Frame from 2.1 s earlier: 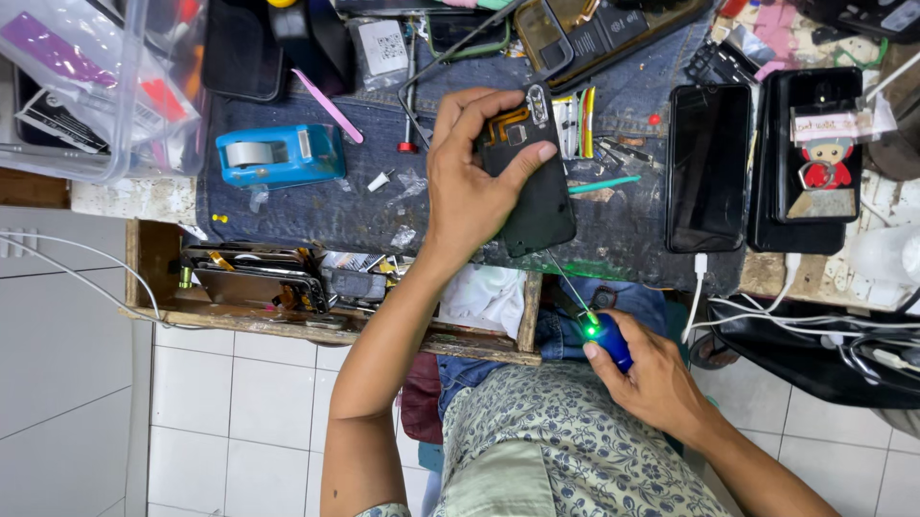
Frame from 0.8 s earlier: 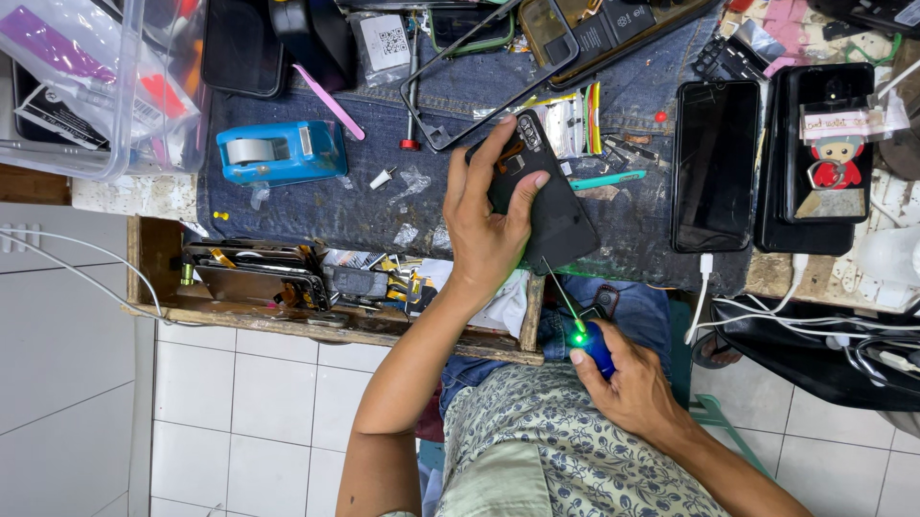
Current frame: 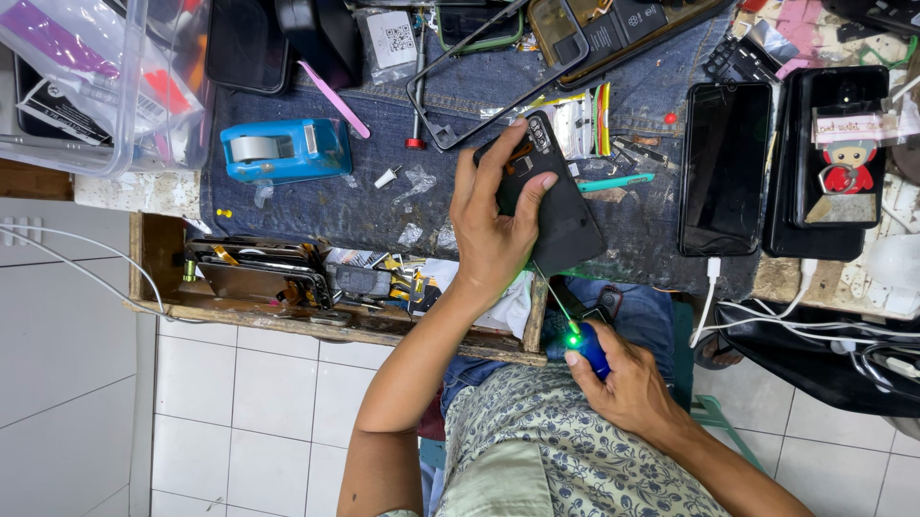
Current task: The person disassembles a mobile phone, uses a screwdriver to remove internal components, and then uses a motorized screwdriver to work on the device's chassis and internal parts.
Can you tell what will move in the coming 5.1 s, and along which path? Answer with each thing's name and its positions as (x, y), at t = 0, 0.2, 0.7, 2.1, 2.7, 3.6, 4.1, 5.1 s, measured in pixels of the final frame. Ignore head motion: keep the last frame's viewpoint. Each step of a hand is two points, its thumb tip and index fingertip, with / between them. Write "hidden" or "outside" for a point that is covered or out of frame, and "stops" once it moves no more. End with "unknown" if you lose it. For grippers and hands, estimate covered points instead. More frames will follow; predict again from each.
left hand: (552, 178)/(520, 127) (553, 178)/(521, 127) (550, 179)/(517, 124) (565, 173)/(565, 109) (564, 176)/(563, 108) (571, 193)/(576, 118) stops

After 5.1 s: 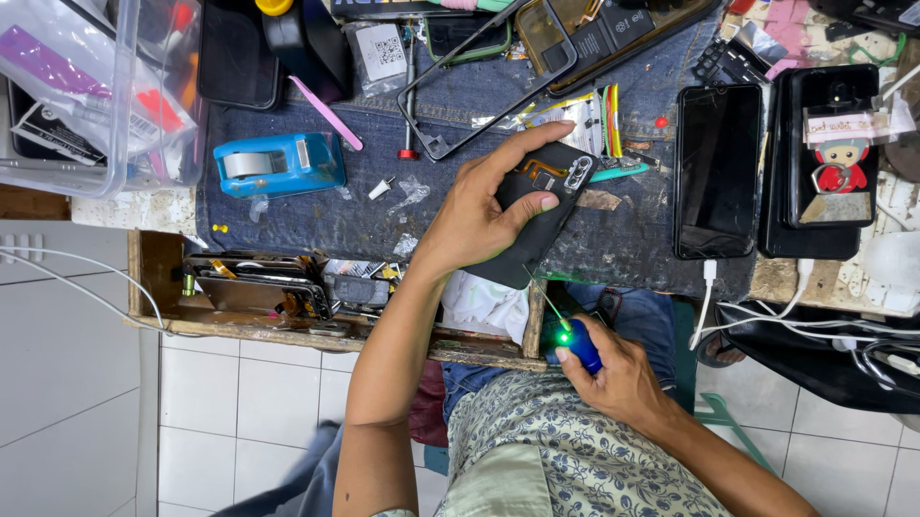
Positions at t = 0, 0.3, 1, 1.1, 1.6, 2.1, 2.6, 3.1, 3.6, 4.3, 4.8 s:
black phone display panel: (532, 220) (532, 220) (566, 215) (567, 222) (551, 235) (550, 236) (494, 244) (496, 245) stops
blue motorized screwdriver with green light: (578, 348) (585, 352) (620, 354) (619, 354) (623, 348) (587, 343) (611, 358) (589, 351) (578, 362) (586, 364) (583, 369)
left hand: (560, 203)/(564, 127) (559, 204)/(561, 124) (560, 194)/(516, 139) (553, 205)/(517, 146) (524, 219)/(476, 189) (522, 217)/(472, 193) (475, 269)/(439, 257) (477, 272)/(456, 242) (476, 269)/(453, 240) (489, 310)/(453, 242) (477, 304)/(451, 241)
right hand: (563, 350)/(573, 317) (569, 357)/(576, 323) (603, 362)/(602, 332) (602, 360)/(604, 331) (603, 353)/(612, 321) (571, 349)/(579, 317) (591, 360)/(597, 324) (572, 357)/(576, 324) (562, 375)/(569, 335) (569, 371)/(574, 336) (567, 380)/(571, 339)

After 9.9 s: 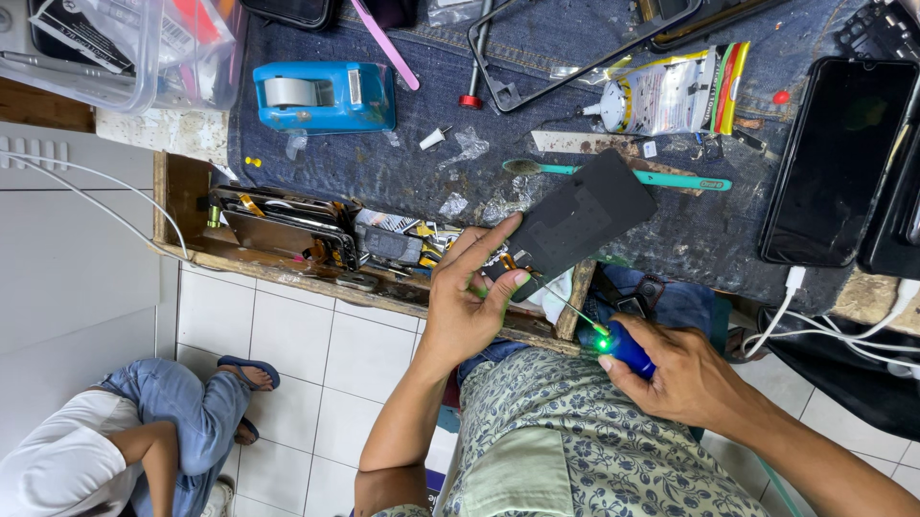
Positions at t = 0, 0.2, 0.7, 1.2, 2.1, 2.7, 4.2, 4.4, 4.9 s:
black phone display panel: (571, 223) (571, 223) (569, 219) (566, 220) (560, 210) (529, 172) stops
blue motorized screwdriver with green light: (627, 350) (627, 350) (628, 353) (619, 344) (621, 351) (636, 374) (600, 330) stops
left hand: (527, 276)/(517, 215) (527, 276)/(517, 215) (529, 276)/(516, 215) (526, 275)/(514, 213) (529, 278)/(483, 203) (520, 250)/(463, 181) (510, 238)/(471, 182) stops
right hand: (606, 363)/(608, 317) (607, 363)/(608, 316) (609, 368)/(610, 327) (603, 358)/(609, 313) (590, 374)/(599, 317) (621, 361)/(596, 327) (585, 338)/(580, 305) stops

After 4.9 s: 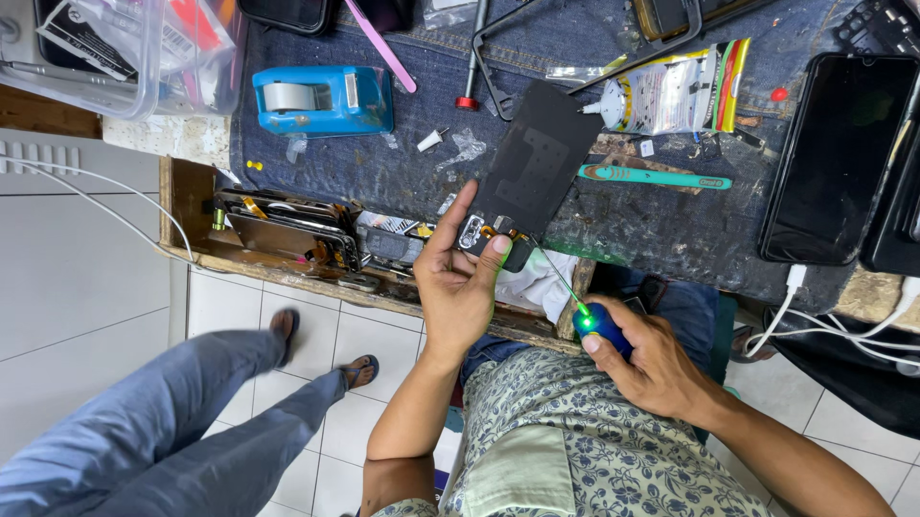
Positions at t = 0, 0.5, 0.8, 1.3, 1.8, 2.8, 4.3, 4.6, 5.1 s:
black phone display panel: (529, 174) (530, 174) (529, 176) (532, 176) (534, 177) (536, 200) (524, 222) (520, 224) (509, 224)
blue motorized screwdriver with green light: (602, 332) (605, 340) (606, 332) (604, 333) (602, 329) (614, 355) (615, 284) stops
left hand: (506, 240)/(471, 187) (507, 241)/(471, 187) (507, 241)/(472, 188) (507, 241)/(474, 187) (507, 243)/(476, 188) (495, 255)/(477, 188) (548, 286)/(523, 249) (556, 292)/(512, 237) (546, 283)/(504, 237)
right hand: (587, 339)/(582, 306) (592, 347)/(584, 313) (594, 337)/(587, 304) (589, 339)/(580, 308) (587, 334)/(577, 305) (599, 368)/(588, 323) (568, 283)/(588, 242) (572, 286)/(590, 246) (569, 292)/(587, 252)

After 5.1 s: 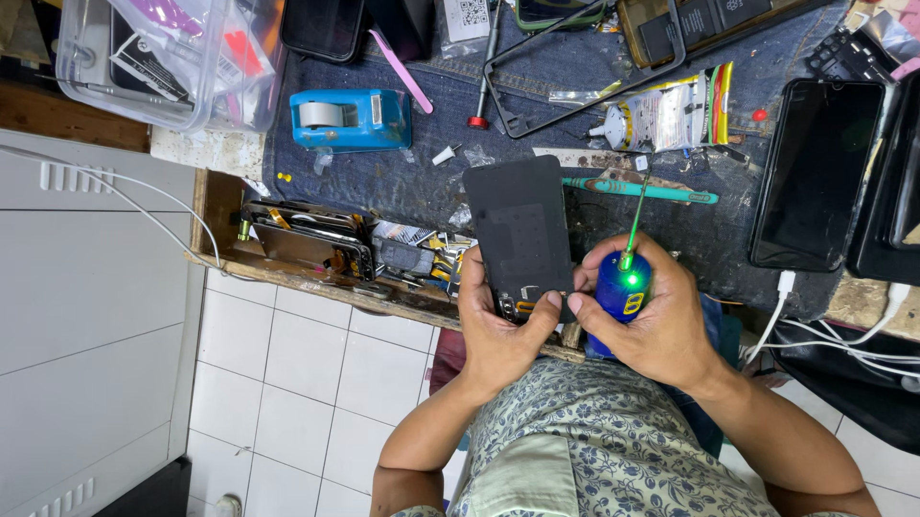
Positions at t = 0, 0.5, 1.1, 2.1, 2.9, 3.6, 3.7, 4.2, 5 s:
black phone display panel: (519, 237) (514, 238) (516, 225) (515, 228) (486, 227) (466, 222) stops
blue motorized screwdriver with green light: (620, 299) (622, 297) (632, 297) (620, 296) (610, 305) (617, 314) (617, 316) (621, 322) (626, 324)
left hand: (553, 293)/(514, 249) (560, 296)/(509, 247) (539, 284)/(521, 241) (545, 293)/(511, 247) (527, 292)/(488, 247) (516, 286)/(474, 242) stops
right hand: (574, 302)/(591, 264) (576, 297)/(594, 262) (579, 288)/(606, 263) (582, 299)/(585, 247) (599, 316)/(578, 257) (626, 314)/(583, 248) (627, 319)/(584, 247) (630, 324)/(589, 247) (625, 340)/(594, 271)

